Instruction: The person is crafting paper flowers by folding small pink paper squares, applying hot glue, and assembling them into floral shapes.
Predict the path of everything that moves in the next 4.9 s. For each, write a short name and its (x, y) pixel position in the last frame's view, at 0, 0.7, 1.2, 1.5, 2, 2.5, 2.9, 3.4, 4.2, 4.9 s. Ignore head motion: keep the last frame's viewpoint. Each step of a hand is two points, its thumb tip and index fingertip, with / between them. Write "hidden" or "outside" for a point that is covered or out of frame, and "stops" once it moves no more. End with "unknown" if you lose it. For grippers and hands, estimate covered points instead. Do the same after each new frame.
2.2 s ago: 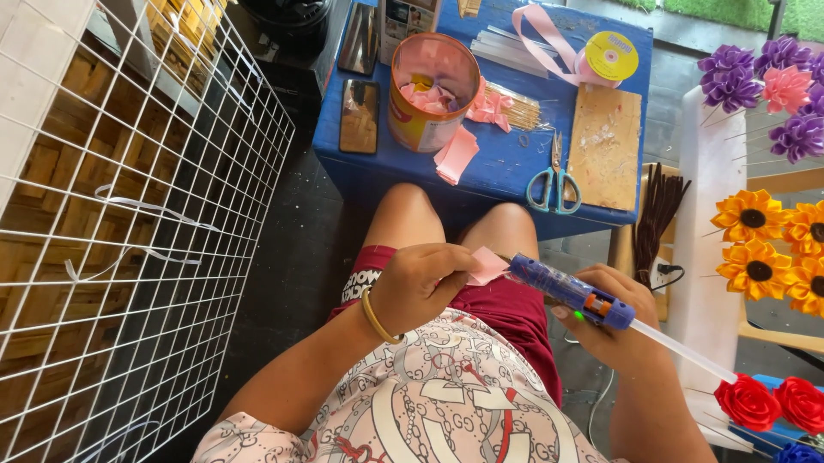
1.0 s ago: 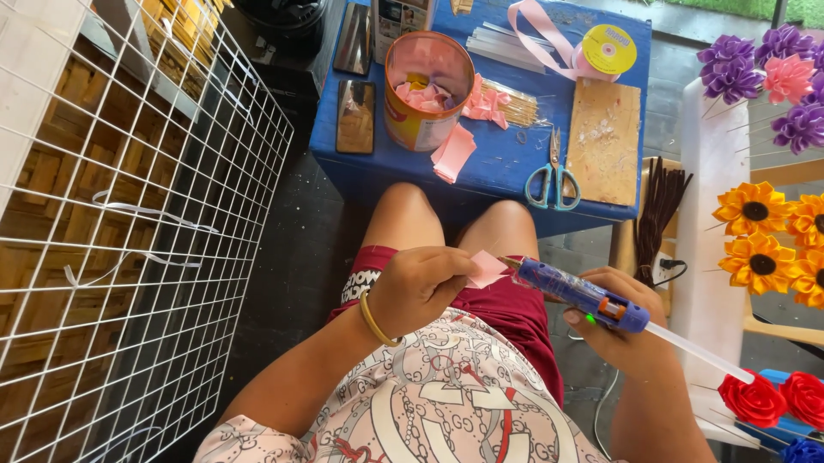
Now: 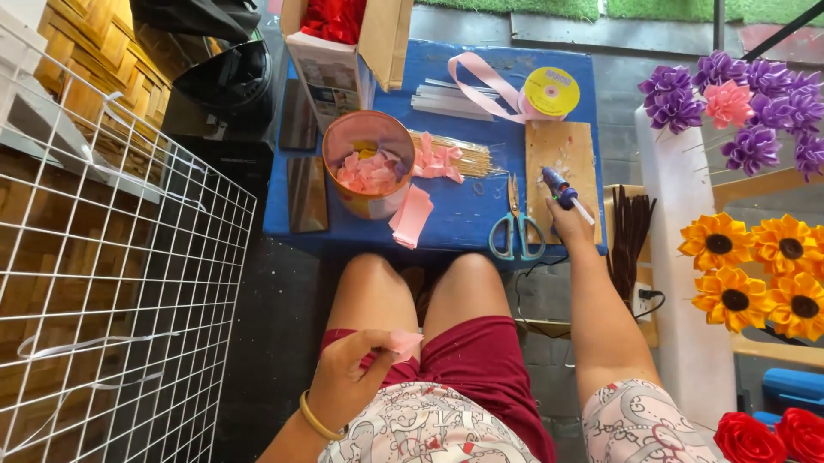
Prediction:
blue hot glue gun: (560, 188) (541, 197) (541, 197) (541, 197) (541, 197) (541, 197) (541, 197) (541, 197) (547, 179) (508, 376)
pink ribbon piece: (406, 345) (417, 365) (409, 409) (408, 431) (408, 436) (402, 424) (406, 400) (416, 367) (390, 328) (410, 335)
left hand: (393, 358)/(395, 345) (409, 372)/(395, 334) (413, 418)/(415, 396) (406, 417)/(410, 418) (399, 423)/(396, 428) (400, 404)/(400, 402) (404, 388)/(405, 383) (409, 356)/(418, 343) (384, 328)/(391, 324) (397, 334)/(407, 336)
right hand: (550, 201)/(555, 208) (475, 327)/(472, 308) (415, 406)/(416, 414) (419, 413)/(419, 420) (421, 420)/(422, 422) (471, 361)/(454, 370) (451, 384)/(445, 347) (433, 370)/(429, 367) (536, 193)/(546, 199) (488, 384)/(498, 367)

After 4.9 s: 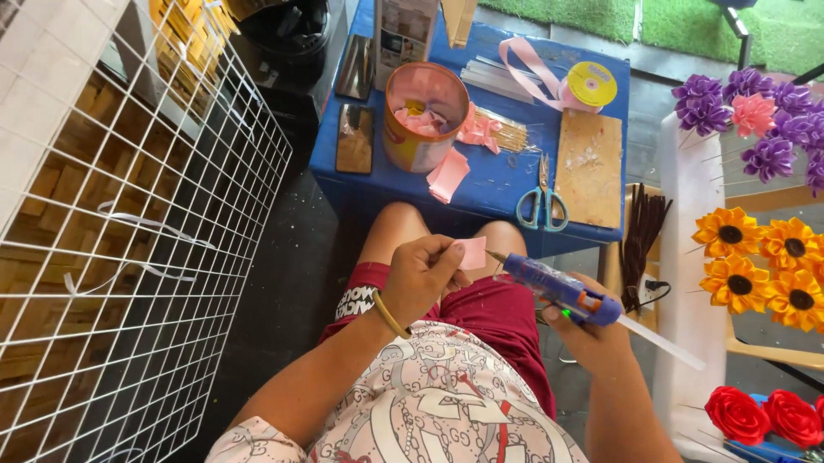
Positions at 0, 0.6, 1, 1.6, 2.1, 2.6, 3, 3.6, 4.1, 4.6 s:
blue hot glue gun: (564, 289) (551, 296) (549, 298) (536, 281) (610, 187) (590, 179) stops
pink ribbon piece: (471, 253) (469, 258) (468, 256) (470, 256) (434, 256) (438, 257) (463, 259) (483, 293) (486, 298) (490, 305)
left hand: (462, 248)/(467, 256) (459, 257)/(466, 258) (458, 254)/(466, 256) (459, 253)/(468, 259) (429, 257)/(432, 260) (427, 260)/(433, 256) (460, 258)/(458, 258) (479, 293)/(481, 288) (482, 304)/(487, 299) (486, 318)/(486, 302)
right hand: (535, 306)/(544, 296) (529, 313)/(535, 306) (529, 316)/(537, 309) (526, 300)/(541, 292) (594, 197)/(601, 203) (577, 193)/(588, 195) (571, 228)/(576, 226) (507, 315)/(498, 317) (498, 303)/(504, 303) (513, 314)/(519, 290)

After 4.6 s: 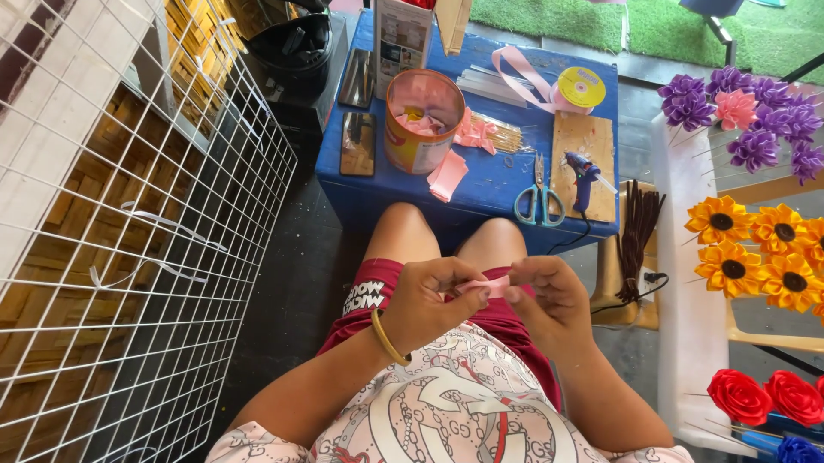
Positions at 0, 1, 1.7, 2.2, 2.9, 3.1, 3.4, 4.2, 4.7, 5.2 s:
blue hot glue gun: (583, 174) (583, 174) (580, 176) (608, 166) (565, 279) (566, 280) (564, 279) (554, 276) (639, 184) (596, 174)
pink ribbon piece: (489, 286) (485, 281) (443, 256) (444, 248) (467, 255) (470, 257) (471, 258) (469, 259) (451, 253) (450, 251)
left hand: (485, 297)/(485, 282) (482, 283)/(480, 277) (439, 263)/(438, 255) (440, 253)/(441, 247) (463, 259)/(465, 251) (465, 260)/(468, 251) (468, 260)/(470, 252) (464, 261)/(470, 253) (446, 258)/(445, 253) (444, 256)/(445, 248)
right hand: (511, 293)/(516, 271) (500, 297)/(500, 288) (570, 195)/(591, 202) (599, 185)/(595, 186) (556, 306)/(562, 297) (557, 303)/(561, 298) (557, 300)/(563, 294) (553, 298)/(562, 281) (624, 201)/(625, 200) (584, 188)/(589, 197)

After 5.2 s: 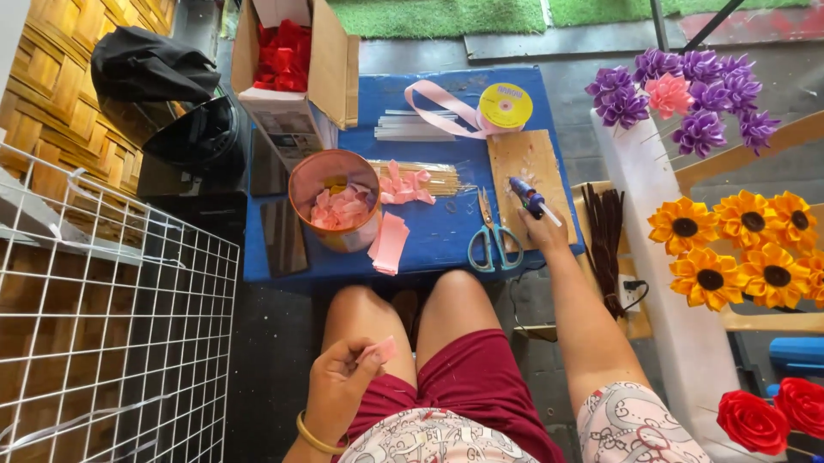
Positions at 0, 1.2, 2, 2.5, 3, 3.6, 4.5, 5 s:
pink ribbon piece: (382, 350) (402, 454) (403, 452) (407, 448) (414, 440) (413, 452) (404, 436) (403, 438)
left hand: (377, 359)/(378, 348) (393, 446)/(401, 442) outside/(406, 451) (404, 462)/(409, 444) (390, 455)/(399, 462) outside (401, 444)/(408, 447) (403, 430)/(412, 432)
right hand: (523, 211)/(532, 216) outside/(406, 459) (430, 445)/(428, 456) (426, 449)/outside (439, 437)/(448, 447) (436, 445)/(447, 458) (434, 447)/(430, 435) (431, 390)/(431, 388)

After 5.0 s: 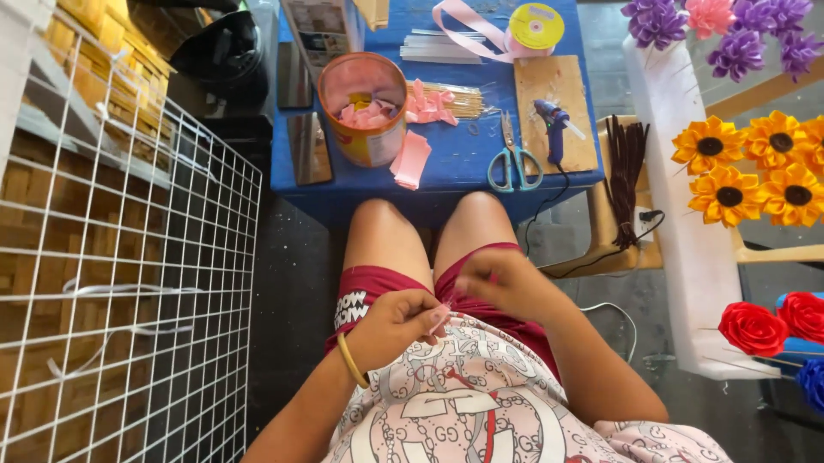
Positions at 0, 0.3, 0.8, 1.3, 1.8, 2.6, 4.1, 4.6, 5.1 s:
teal-handled scissors: (512, 156) (512, 156) (524, 160) (532, 307) (526, 327) (566, 262) (524, 157) stops
pink ribbon piece: (439, 320) (438, 290) (449, 267) (479, 270) (486, 291) (472, 279) (453, 265) (458, 275) (452, 242)
left hand: (439, 313)/(446, 317) (436, 279)/(439, 281) (448, 249)/(451, 262) (479, 273)/(482, 279) (488, 302)/(488, 298) (469, 286)/(476, 279) (438, 253)/(446, 215) (448, 279)/(457, 284) (415, 256)/(418, 270)
right hand: (466, 282)/(465, 281) (515, 182)/(527, 176) (522, 175)/(541, 165) (541, 347)/(513, 296) (537, 382)/(515, 324) (554, 299)/(559, 271) (490, 238)/(480, 238) (475, 272)/(472, 280) (468, 242)/(464, 238)

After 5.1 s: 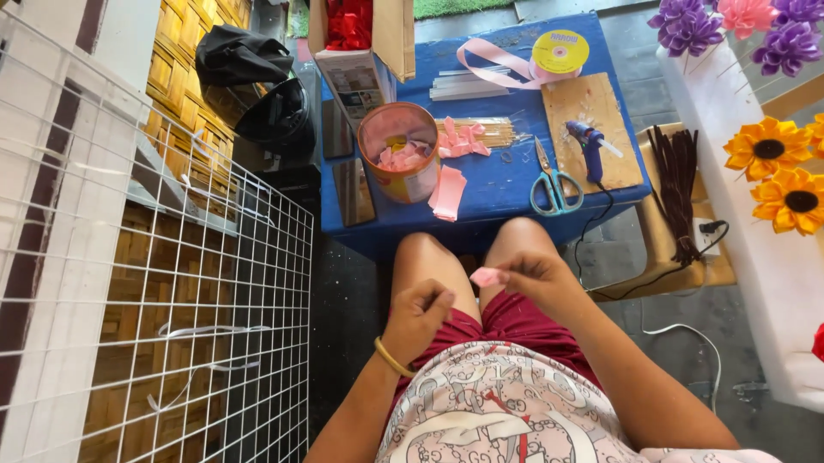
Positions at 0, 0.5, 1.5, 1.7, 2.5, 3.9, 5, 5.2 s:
pink ribbon piece: (485, 277) (486, 172) hidden hidden hidden hidden hidden hidden
pink ribbon piece: hidden hidden (446, 198) (441, 230) (500, 329) (510, 343) (505, 348) (502, 345)
left hand: (450, 294)/(453, 308) (440, 331)/(416, 293) (439, 322)/(417, 287) (427, 296)/(419, 285) (498, 334)/(503, 331) (497, 333)/(507, 338) (482, 328)/(499, 325) (483, 331)/(500, 328)
right hand: (501, 276)/(498, 272) (496, 176)/(495, 176) (447, 198)/(449, 195) (445, 229)/(447, 224) (513, 317)/(513, 308) (516, 329)/(522, 336) (525, 387)/(491, 325) (513, 342)/(495, 321)

